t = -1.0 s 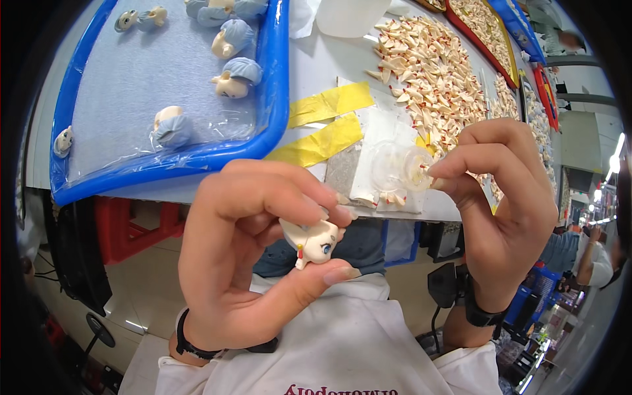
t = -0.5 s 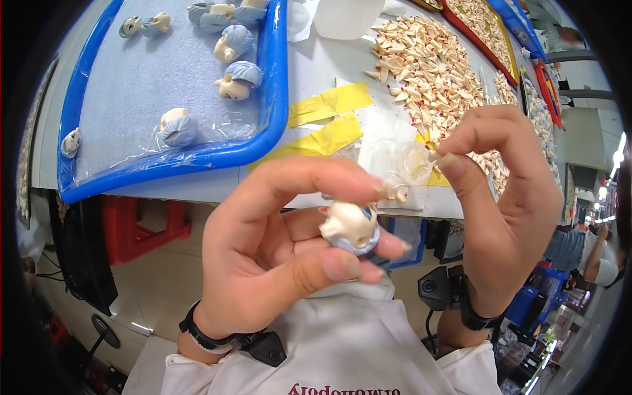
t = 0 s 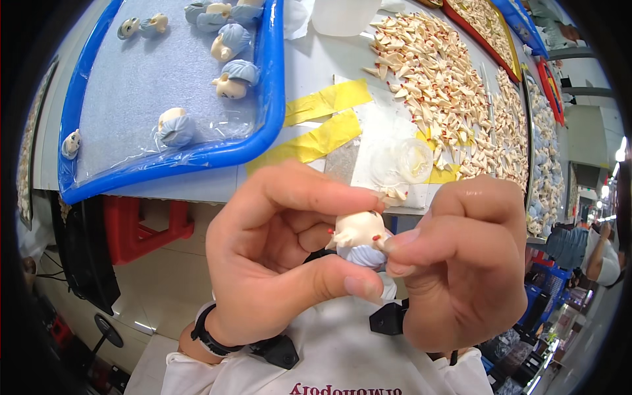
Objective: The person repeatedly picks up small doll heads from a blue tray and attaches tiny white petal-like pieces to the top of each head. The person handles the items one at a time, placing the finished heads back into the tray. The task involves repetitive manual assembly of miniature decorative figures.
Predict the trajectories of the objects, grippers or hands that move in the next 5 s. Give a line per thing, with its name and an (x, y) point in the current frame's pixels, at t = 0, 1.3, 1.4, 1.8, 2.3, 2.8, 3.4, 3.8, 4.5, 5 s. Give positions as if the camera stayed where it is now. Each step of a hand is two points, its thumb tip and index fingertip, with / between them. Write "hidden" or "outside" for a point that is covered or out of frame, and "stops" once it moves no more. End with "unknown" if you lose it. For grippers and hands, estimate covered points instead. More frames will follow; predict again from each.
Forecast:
doll head with blue hair: (236, 79) (236, 79) (259, 77) (204, 59) (366, 185) (320, 218) (365, 253) (395, 258) (330, 195) (353, 236)
small cream petal piece with red tip: hidden hidden hidden (523, 157) (489, 165) (422, 167) (412, 284) (406, 284) (307, 238) (341, 264)
left hand: (402, 305)/(344, 190) (198, 134)/(233, 104) (191, 131)/(219, 104) (180, 101)/(171, 69) (316, 294)/(260, 184) (323, 297)/(303, 208) (376, 321)/(357, 230) (402, 299)/(390, 249) (345, 309)/(266, 170) (360, 327)/(305, 205)
right hand: (389, 245)/(407, 241) (531, 178)/(533, 154) (515, 173)/(514, 155) (529, 163)/(530, 159) (488, 177)/(502, 162) (444, 169)/(443, 145) (402, 282)/(446, 259) (407, 260)/(425, 278) (494, 168)/(495, 148) (492, 153)/(497, 150)

